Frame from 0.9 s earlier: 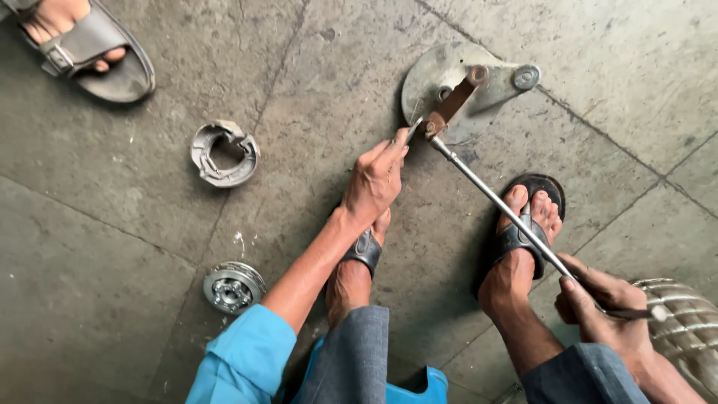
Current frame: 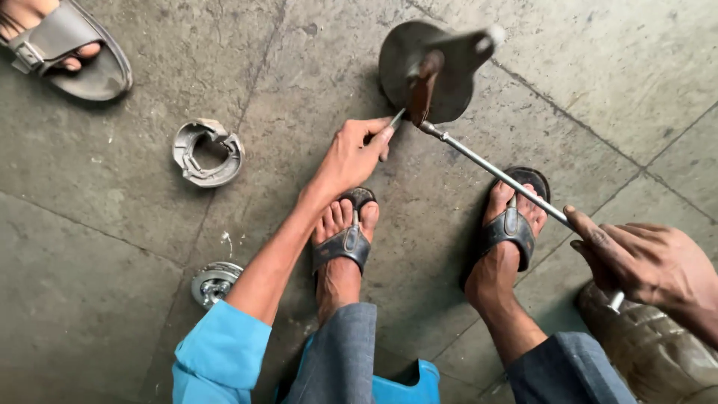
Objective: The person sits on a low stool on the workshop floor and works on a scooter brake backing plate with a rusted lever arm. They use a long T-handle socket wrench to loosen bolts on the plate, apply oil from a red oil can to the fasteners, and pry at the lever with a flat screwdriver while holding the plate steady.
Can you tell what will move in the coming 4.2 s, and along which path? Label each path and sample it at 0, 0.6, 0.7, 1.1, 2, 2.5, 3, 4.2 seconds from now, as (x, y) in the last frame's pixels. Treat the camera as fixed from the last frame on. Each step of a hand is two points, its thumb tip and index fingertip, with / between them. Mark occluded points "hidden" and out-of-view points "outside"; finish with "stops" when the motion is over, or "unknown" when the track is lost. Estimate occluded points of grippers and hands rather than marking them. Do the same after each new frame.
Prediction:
long T-handle socket wrench: (517, 186) (522, 181) (521, 180) (516, 181) (523, 172) (518, 174) (516, 175) (540, 171)
small flat steel spanner: (395, 121) (396, 115) (397, 114) (393, 115) (390, 106) (392, 109) (389, 116) (387, 129)
left hand: (388, 130)/(384, 144) (392, 123)/(399, 111) (392, 123)/(396, 114) (388, 122)/(390, 117) (385, 114)/(385, 113) (387, 116)/(384, 119) (387, 120)/(389, 119) (385, 141)/(392, 118)
right hand: (521, 195)/(531, 176) (586, 226)/(573, 201) (585, 224)/(573, 201) (594, 194)/(554, 219) (614, 229)/(675, 179) (597, 244)/(587, 219) (584, 222)/(560, 181) (639, 188)/(651, 158)

